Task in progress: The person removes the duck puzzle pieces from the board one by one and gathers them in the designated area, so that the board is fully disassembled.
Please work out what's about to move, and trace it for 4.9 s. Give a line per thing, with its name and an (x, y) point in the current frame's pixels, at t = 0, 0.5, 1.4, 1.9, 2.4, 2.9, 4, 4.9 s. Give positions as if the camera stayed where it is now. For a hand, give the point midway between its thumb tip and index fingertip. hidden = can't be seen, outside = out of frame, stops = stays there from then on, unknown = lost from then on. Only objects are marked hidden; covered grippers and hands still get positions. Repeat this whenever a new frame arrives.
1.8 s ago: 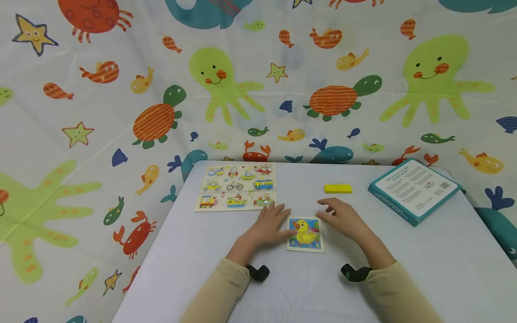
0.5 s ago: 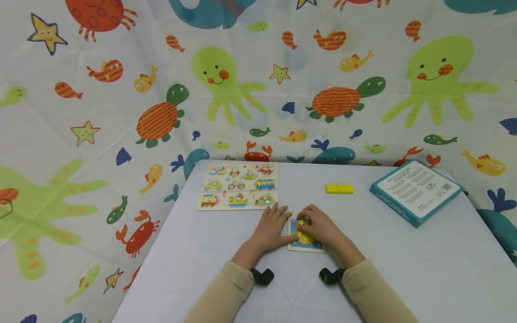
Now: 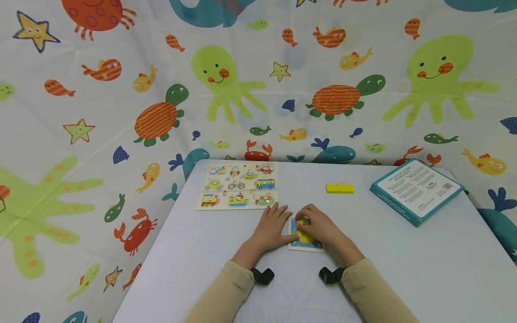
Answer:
blue corner puzzle piece with orange patch: (293, 223) (293, 223) (293, 223) (293, 223) (295, 223) (296, 221) (304, 216) (336, 215)
right hand: (291, 225) (291, 222) (288, 222) (287, 221) (287, 222) (290, 220) (301, 212) (335, 211)

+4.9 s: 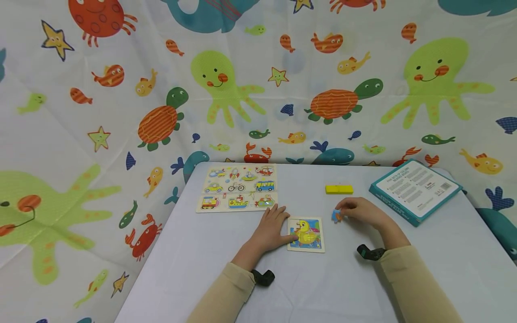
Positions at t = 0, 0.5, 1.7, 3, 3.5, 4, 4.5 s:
right hand: (334, 211) (334, 213) (306, 216) (295, 227) (295, 226) (297, 220) (300, 215)

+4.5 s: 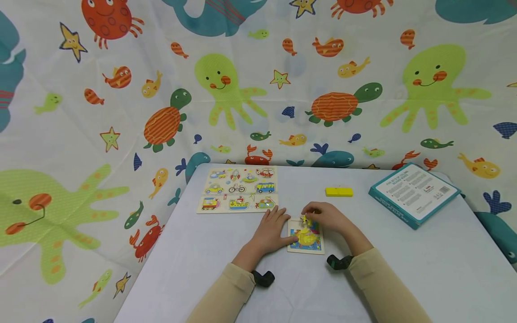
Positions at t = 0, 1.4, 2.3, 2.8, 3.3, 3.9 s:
yellow duck head puzzle piece: (305, 220) (352, 218) stops
right hand: (300, 216) (346, 214) (346, 216) (337, 211) (319, 218) (308, 227)

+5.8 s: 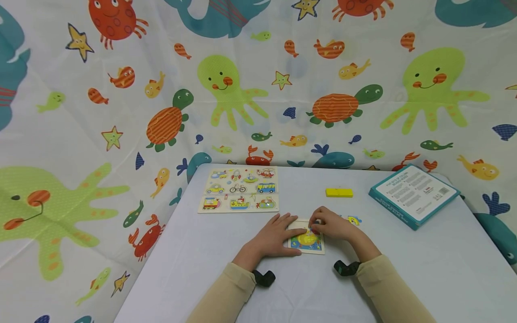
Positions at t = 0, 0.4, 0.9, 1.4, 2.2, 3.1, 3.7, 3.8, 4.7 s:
blue corner puzzle piece with pink patch: (316, 225) (315, 225) (313, 224) (329, 216) (366, 218) (368, 221) stops
right hand: (308, 228) (308, 228) (309, 221) (326, 211) (363, 212) (364, 217) (356, 213) (350, 213) (298, 227)

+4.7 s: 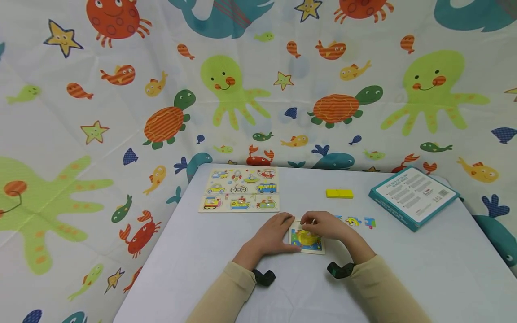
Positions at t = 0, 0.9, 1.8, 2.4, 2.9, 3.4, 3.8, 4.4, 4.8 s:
blue and yellow edge puzzle piece: (296, 235) (296, 235) (296, 234) (301, 231) (326, 225) (339, 231) stops
right hand: (298, 227) (294, 235) (294, 231) (299, 226) (323, 222) (337, 228) stops

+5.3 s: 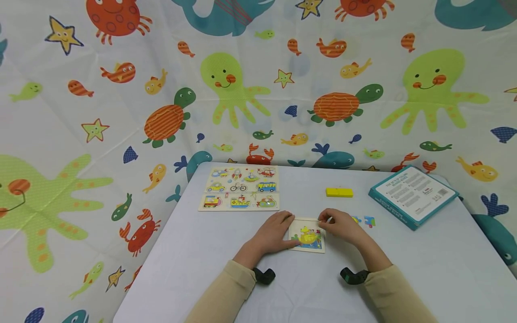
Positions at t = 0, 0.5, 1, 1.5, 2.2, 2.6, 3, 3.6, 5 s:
yellow duck body puzzle piece: (308, 235) (308, 235) (306, 234) (305, 234) (306, 231) (306, 230) (307, 229) (328, 222) (358, 234)
right hand: (315, 224) (301, 228) (301, 232) (301, 232) (301, 231) (300, 231) (302, 226) (324, 218) (354, 230)

